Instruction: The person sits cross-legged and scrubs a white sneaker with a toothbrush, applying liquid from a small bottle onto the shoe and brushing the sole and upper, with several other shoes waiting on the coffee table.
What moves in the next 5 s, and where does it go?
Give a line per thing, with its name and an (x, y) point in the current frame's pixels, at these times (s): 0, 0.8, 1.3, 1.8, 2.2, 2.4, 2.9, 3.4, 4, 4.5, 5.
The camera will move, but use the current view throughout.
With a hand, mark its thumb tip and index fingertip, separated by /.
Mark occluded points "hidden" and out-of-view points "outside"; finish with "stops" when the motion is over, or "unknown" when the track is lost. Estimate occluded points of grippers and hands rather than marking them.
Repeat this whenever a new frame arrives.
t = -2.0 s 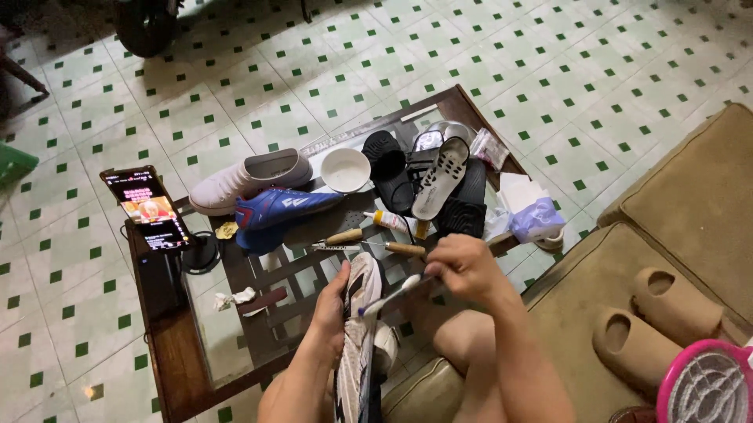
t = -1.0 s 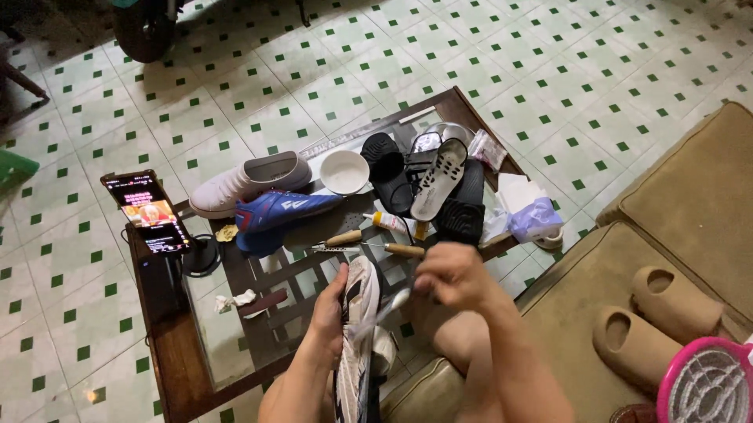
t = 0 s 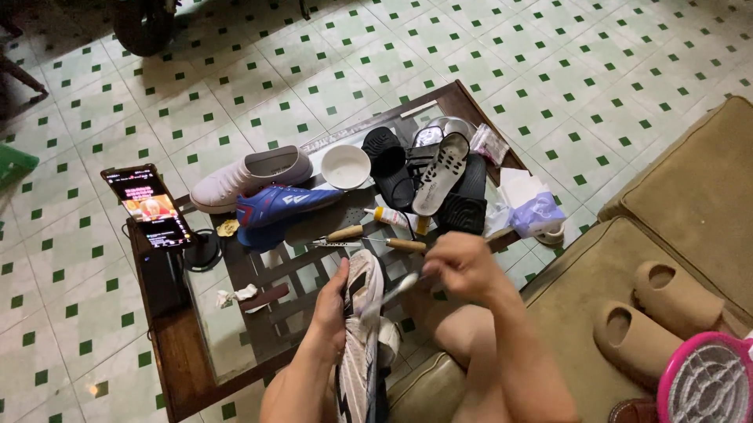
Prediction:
blue and white toothbrush: (400, 289) (428, 230) (416, 251) (402, 274) (422, 255) (396, 309) (404, 285) (421, 243) (520, 88) (481, 162) (442, 236)
right hand: (423, 262)/(433, 272) (473, 230)/(459, 226) (618, 30)/(582, 57) (431, 255)/(439, 264) (448, 237)/(459, 253) (416, 273)/(428, 285) (431, 262)/(432, 274) (454, 226)/(446, 236) (522, 114)/(526, 124) (567, 168)/(564, 164) (576, 221)/(562, 202)

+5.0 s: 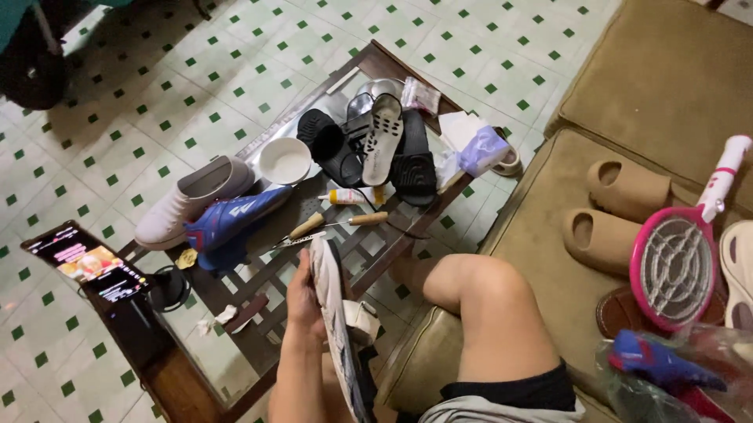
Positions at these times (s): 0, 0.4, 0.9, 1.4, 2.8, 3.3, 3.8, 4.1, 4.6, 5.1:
blue and white toothbrush: (378, 207) (362, 274) (350, 308) (356, 251) (352, 267) (343, 311) (355, 267) (350, 314) (360, 267) (353, 316)
left hand: (300, 250)/(326, 261) (319, 251)/(337, 255) (294, 262)/(319, 262) (297, 262)/(318, 263) (301, 262)/(330, 265) (304, 263)/(330, 270) (308, 262)/(332, 270) stops
right hand: (503, 159)/(486, 144) (401, 246)/(387, 237) (393, 275)/(383, 288) (399, 240)/(379, 249) (382, 238)/(361, 239) (365, 261)/(350, 274) (393, 222)/(370, 238) (374, 266)/(361, 273) (378, 234)/(380, 237) (374, 272)/(362, 276)

